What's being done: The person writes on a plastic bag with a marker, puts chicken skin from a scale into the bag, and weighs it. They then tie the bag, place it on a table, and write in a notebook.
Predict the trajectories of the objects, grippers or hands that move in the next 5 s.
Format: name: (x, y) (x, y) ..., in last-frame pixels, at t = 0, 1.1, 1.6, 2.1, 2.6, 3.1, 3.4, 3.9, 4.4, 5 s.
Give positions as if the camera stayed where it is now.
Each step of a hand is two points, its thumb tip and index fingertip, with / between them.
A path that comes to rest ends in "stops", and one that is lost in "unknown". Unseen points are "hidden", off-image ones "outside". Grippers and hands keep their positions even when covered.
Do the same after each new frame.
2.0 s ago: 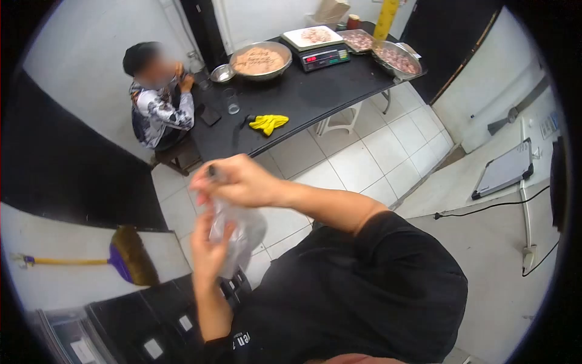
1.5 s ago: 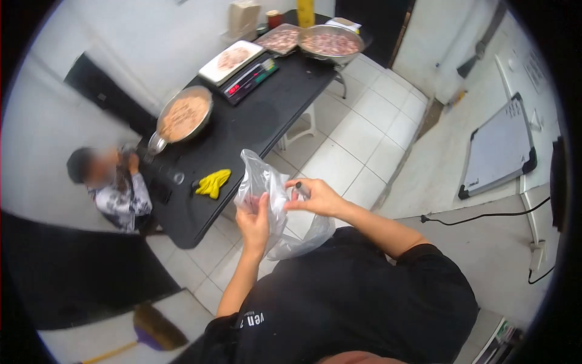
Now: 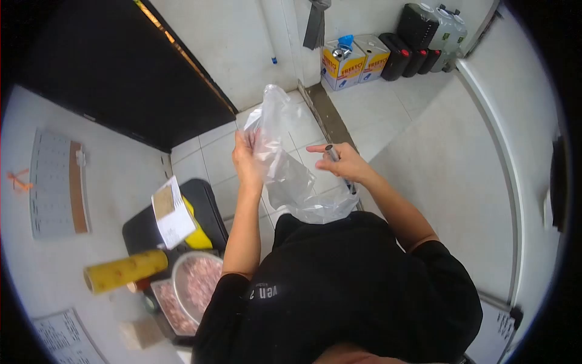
clear plastic bag labelled Chicken Skin: (273, 136) (460, 60) (486, 113) (510, 110) stops
crumpled clear plastic bag: (323, 205) (436, 78) (452, 98) (479, 86) (490, 86) (495, 87) (496, 94) (492, 66) (490, 69) (493, 56)
silver and black marker: (338, 164) (465, 85) (481, 129) (494, 106) (499, 99) (471, 108) (493, 92) (505, 83) (506, 89) (513, 97)
left hand: (257, 131)/(252, 133) (468, 38)/(466, 38) (507, 115)/(508, 115) (522, 124)/(530, 125) (486, 83)/(487, 95) (491, 97)/(492, 103) (496, 94)/(498, 100) (502, 79)/(496, 76) (504, 84)/(502, 88) (504, 69)/(496, 65)
right hand: (314, 162)/(311, 154) (473, 79)/(467, 83) (496, 133)/(487, 138) (509, 116)/(494, 117) (513, 118)/(508, 114) (473, 105)/(471, 109) (502, 101)/(495, 98) (523, 108)/(515, 94) (521, 110)/(512, 96) (533, 120)/(523, 106)

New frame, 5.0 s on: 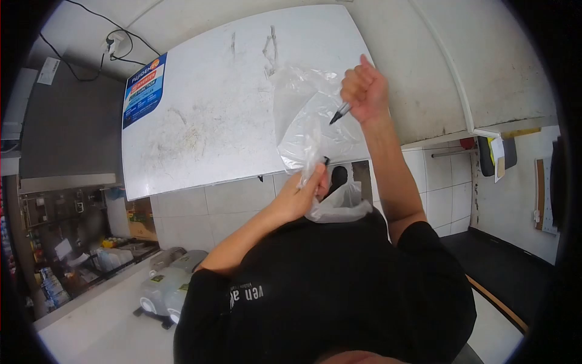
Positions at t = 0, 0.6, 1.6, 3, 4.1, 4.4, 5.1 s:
clear plastic bag labelled Chicken Skin: (309, 109) (309, 109) (296, 108) stops
crumpled clear plastic bag: (335, 196) (264, 166) (258, 174) stops
silver and black marker: (344, 109) (341, 102) (307, 131) (310, 131) (317, 131) (317, 131) (321, 128)
left hand: (322, 164)/(321, 182) (269, 140)/(272, 122) (270, 126)/(250, 117) (274, 128)/(250, 116) stops
right hand: (366, 53)/(371, 81) (357, 92)/(340, 95) (289, 127)/(298, 129) (294, 128)/(303, 131) (300, 126)/(309, 128) (300, 128)/(310, 130) (304, 124)/(313, 128)

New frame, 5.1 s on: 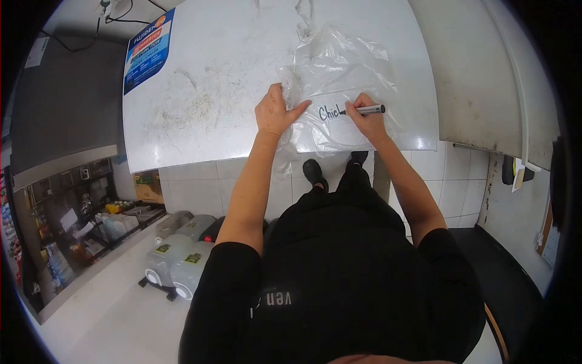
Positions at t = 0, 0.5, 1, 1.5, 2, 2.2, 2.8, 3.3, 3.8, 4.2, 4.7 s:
silver and black marker: (366, 110) (369, 109) (369, 110) (374, 109) (386, 105) (383, 106) (387, 107) (389, 109) stops
right hand: (346, 102)/(356, 107) (350, 101)/(359, 107) (351, 101)/(360, 106) (356, 99)/(366, 106) (370, 93)/(377, 100) (367, 95)/(375, 101) (372, 95)/(379, 102) (373, 97)/(381, 104) (375, 98)/(382, 104) stops

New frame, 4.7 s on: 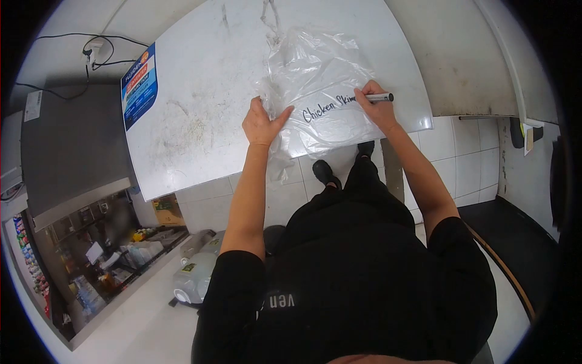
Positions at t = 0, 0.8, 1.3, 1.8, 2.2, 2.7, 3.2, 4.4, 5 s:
silver and black marker: (375, 97) (380, 95) (384, 91) (385, 93) (388, 90) (393, 94) stops
right hand: (355, 88)/(365, 94) (365, 87)/(374, 92) (368, 82)/(378, 88) (368, 85)/(378, 90) (373, 82)/(381, 89) (384, 91)/(387, 93) (381, 91)/(386, 92) (373, 82)/(383, 87) (376, 80)/(385, 87)

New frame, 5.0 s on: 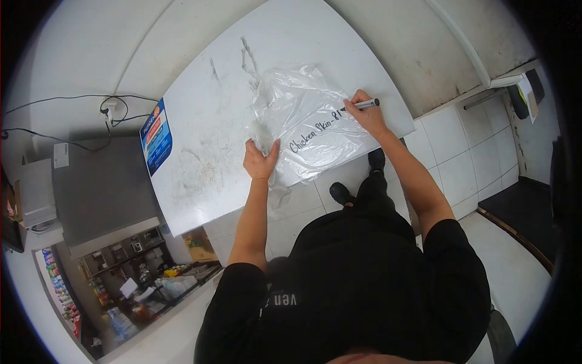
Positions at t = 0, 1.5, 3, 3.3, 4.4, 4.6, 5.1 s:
clear plastic bag labelled Chicken Skin: hidden (313, 119) (309, 120) (308, 120) (319, 119) (320, 118) (323, 92)
crumpled clear plastic bag: hidden (278, 192) (278, 197) (279, 196) (267, 101) (288, 105) (251, 99)
silver and black marker: (362, 105) (340, 81) (370, 105) (370, 104) (374, 136) (382, 124) (398, 82)
right hand: (344, 100)/(355, 104) (330, 69)/(330, 67) (353, 98)/(363, 102) (352, 98)/(361, 102) (371, 133)/(368, 126) (368, 123)/(375, 112) (378, 79)/(385, 70)

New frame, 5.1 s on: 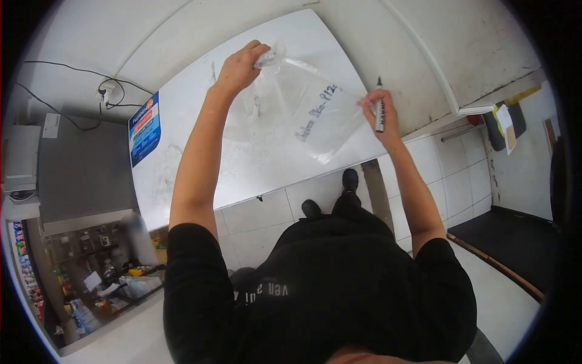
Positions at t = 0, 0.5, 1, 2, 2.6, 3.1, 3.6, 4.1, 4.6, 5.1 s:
clear plastic bag labelled Chicken Skin: (314, 107) (312, 112) (297, 123) stops
crumpled clear plastic bag: (250, 105) (247, 137) (247, 149) (263, 194) stops
silver and black marker: (379, 106) (325, 180) (316, 137) (303, 141) (305, 136) (307, 138) (310, 135) (312, 136) (315, 132) (316, 133)
left hand: (256, 60)/(267, 47) (241, 113)/(249, 99) (237, 128)/(248, 115) (267, 172)/(274, 156) stops
right hand: (362, 103)/(369, 96) (321, 181)/(315, 177) (303, 135)/(299, 123) (287, 140)/(296, 139) (288, 136)/(299, 137) (292, 138)/(302, 138) (294, 135)/(304, 137) (297, 135)/(307, 135) stops

